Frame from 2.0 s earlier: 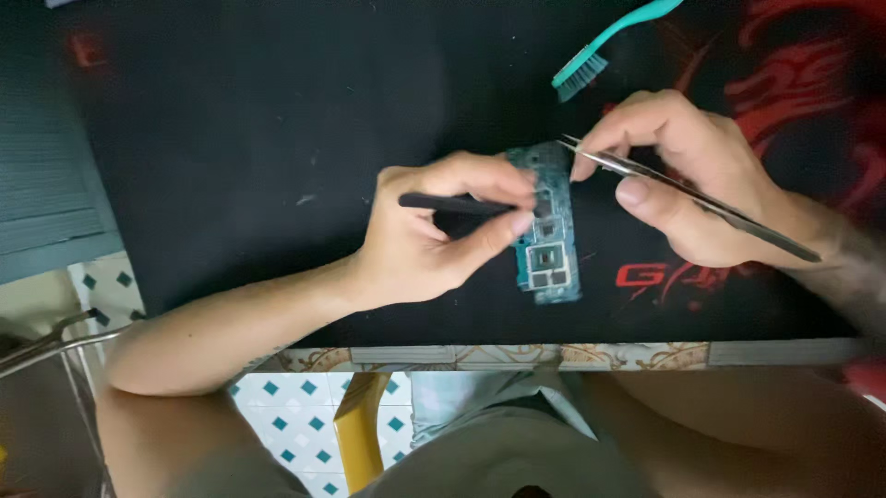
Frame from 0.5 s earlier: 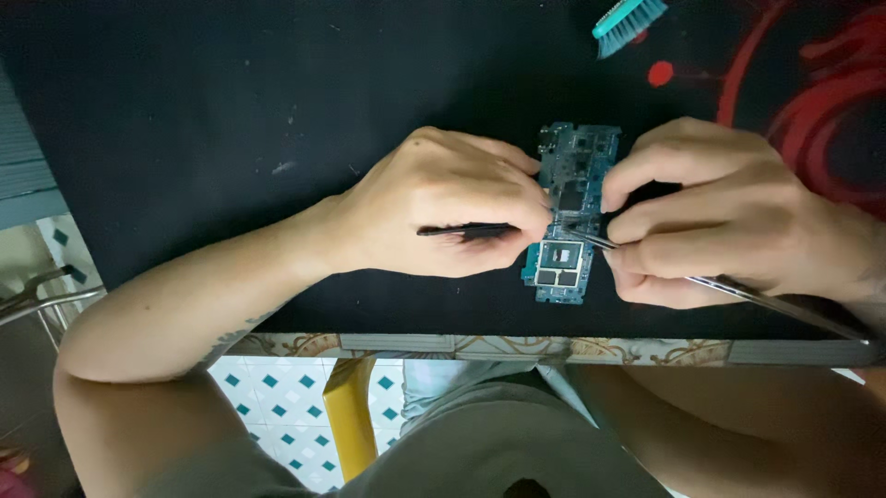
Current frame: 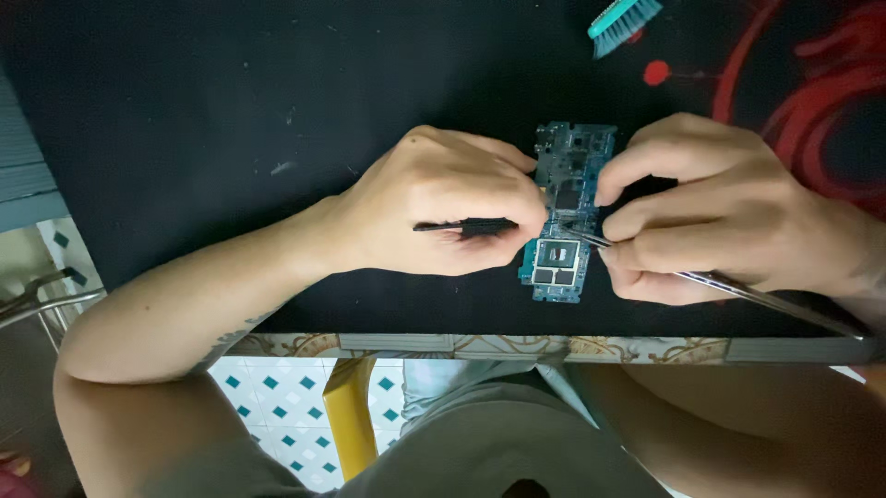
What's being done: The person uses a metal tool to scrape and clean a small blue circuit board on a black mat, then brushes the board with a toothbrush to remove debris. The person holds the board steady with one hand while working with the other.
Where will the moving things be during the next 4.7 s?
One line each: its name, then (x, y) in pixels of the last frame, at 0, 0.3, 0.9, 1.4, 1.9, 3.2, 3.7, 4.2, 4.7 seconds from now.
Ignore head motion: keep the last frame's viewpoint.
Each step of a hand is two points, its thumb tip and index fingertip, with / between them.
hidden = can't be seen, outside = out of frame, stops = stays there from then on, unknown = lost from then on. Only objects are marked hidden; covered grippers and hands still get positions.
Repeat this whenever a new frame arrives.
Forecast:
small blue circuit board: (569, 212) (569, 212) (567, 213) (569, 214) (571, 213) (572, 234) stops
right hand: (594, 238)/(643, 250) (604, 249)/(647, 259) (604, 230)/(651, 256) (609, 231)/(651, 262) (608, 215)/(655, 258) (584, 258)/(617, 262) (593, 268)/(624, 264) (589, 269)/(611, 263) (598, 272)/(610, 265)

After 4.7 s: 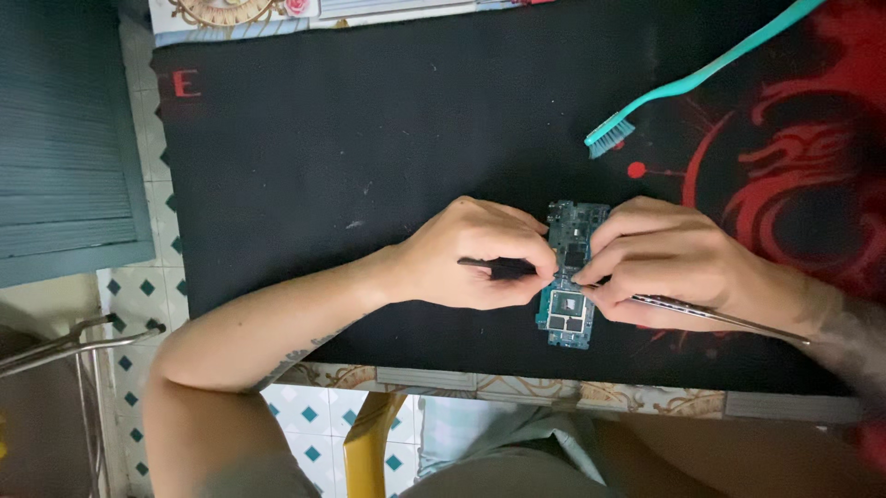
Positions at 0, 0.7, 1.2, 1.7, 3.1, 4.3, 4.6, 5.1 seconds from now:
right hand: (594, 305)/(604, 303) (588, 303)/(602, 301) (587, 304)/(604, 302) (587, 300)/(610, 304) (593, 288)/(619, 291) (588, 286)/(616, 301) (590, 290)/(617, 301) (589, 281)/(620, 298)

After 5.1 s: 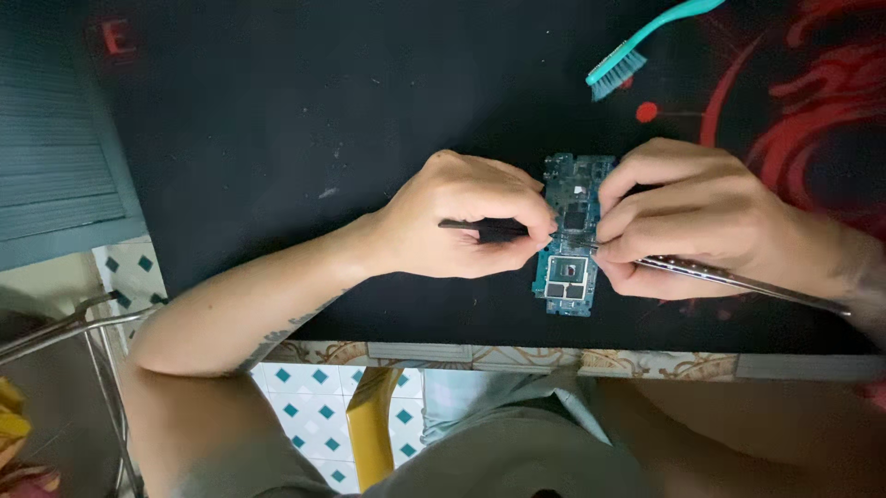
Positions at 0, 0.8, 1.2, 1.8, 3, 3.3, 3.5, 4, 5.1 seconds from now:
small blue circuit board: (573, 235) (575, 240) (575, 241) (573, 242) (574, 243) (573, 244) (571, 230) (592, 206) (618, 192)
silver metal tweezers: (710, 274) (716, 280) (718, 279) (715, 281) (716, 281) (718, 290) (651, 339) (673, 365) (797, 168)
left hand: (556, 239)/(542, 246) (557, 237)/(543, 246) (559, 237)/(543, 249) (553, 238)/(545, 249) (554, 235)/(544, 250) (551, 237)/(542, 252) (546, 235)/(536, 250) (557, 240)/(547, 243) (561, 229)/(566, 221)
right hand: (591, 245)/(628, 263) (588, 264)/(620, 271) (589, 266)/(624, 271) (590, 261)/(626, 273) (589, 260)/(626, 273) (593, 265)/(621, 276) (558, 357)/(550, 327) (573, 364)/(624, 331) (716, 129)/(653, 157)

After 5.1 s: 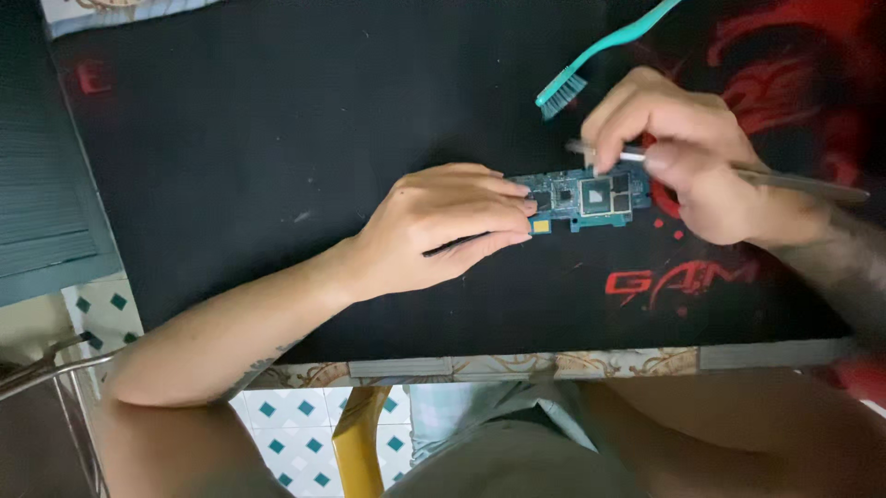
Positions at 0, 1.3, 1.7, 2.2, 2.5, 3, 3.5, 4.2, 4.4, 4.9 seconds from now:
silver metal tweezers: (720, 170) (711, 192) (711, 196) (710, 197) (710, 195) (707, 201) (714, 200) stops
right hand: (648, 139)/(600, 166) (594, 207)/(627, 209) (592, 218)/(625, 211) (594, 218)/(635, 217) (598, 221)/(633, 219) (593, 226)/(611, 217) (595, 226)/(616, 221) (589, 226)/(620, 226) (591, 228)/(615, 224) (593, 217)/(618, 217)

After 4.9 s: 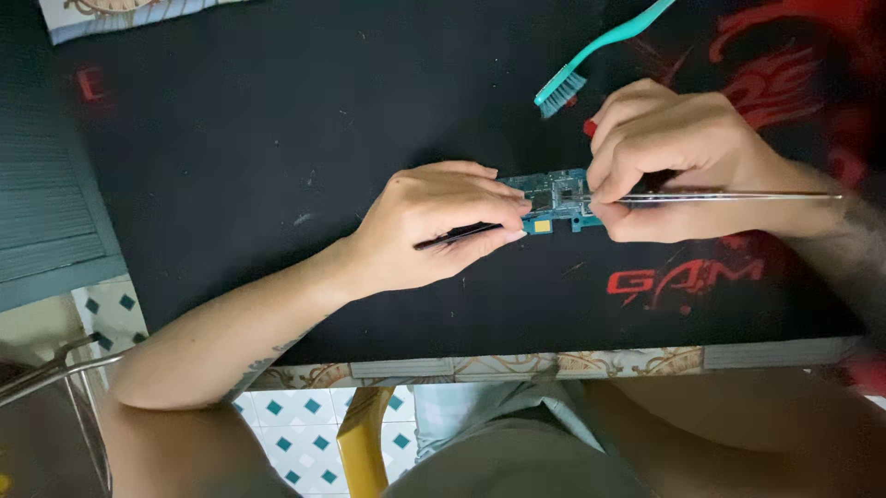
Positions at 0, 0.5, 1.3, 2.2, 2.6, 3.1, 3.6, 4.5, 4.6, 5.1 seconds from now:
left hand: (518, 236)/(521, 223) (517, 234)/(523, 225) (518, 234)/(521, 224) (530, 218)/(529, 217) stops
right hand: (588, 218)/(613, 217) (589, 223)/(612, 218) (587, 214)/(611, 222) (585, 219)/(612, 216) (586, 221)/(609, 224) (587, 218)/(611, 222) (587, 214)/(608, 217) (584, 211)/(617, 212) (587, 197)/(619, 202) (585, 205)/(615, 205)

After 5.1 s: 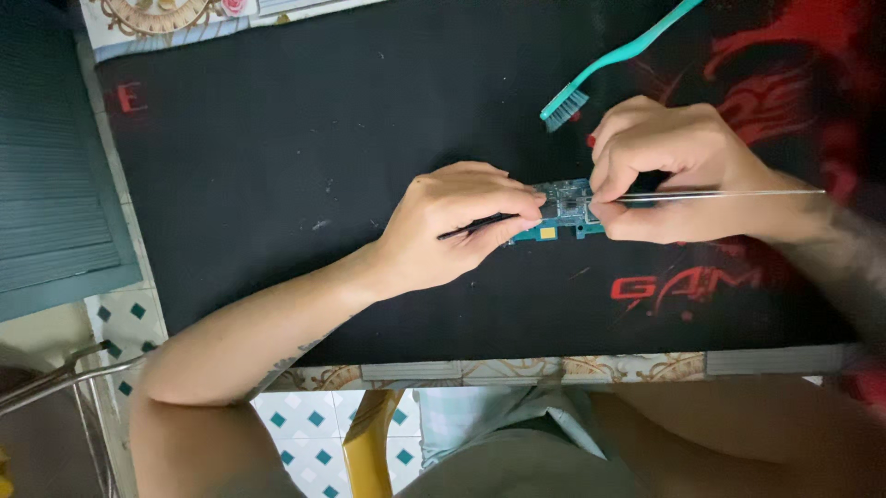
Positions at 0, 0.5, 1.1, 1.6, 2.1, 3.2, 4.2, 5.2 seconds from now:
small blue circuit board: (570, 209) (571, 208) (569, 208) (569, 208) (571, 209) (571, 210) (569, 213) (550, 179)
silver metal tweezers: (703, 194) (703, 196) (702, 190) (702, 186) (702, 187) (704, 190) (699, 160) (654, 186)
thin black tool: (485, 221) (485, 221) (484, 220) (484, 220) (485, 220) (484, 221) (480, 224) (457, 210)
left hand: (532, 221)/(537, 218) (533, 222)/(537, 218) (535, 220)/(536, 216) (536, 224)/(538, 213) (537, 219)/(537, 215) (535, 220)/(536, 213) (530, 224)/(535, 217) (512, 203)/(515, 191)
right hand: (586, 211)/(615, 211) (587, 209)/(611, 213) (584, 211)/(611, 211) (584, 209)/(608, 213) (585, 206)/(608, 209) (585, 211)/(613, 211) (594, 156)/(582, 156) (574, 201)/(581, 172)

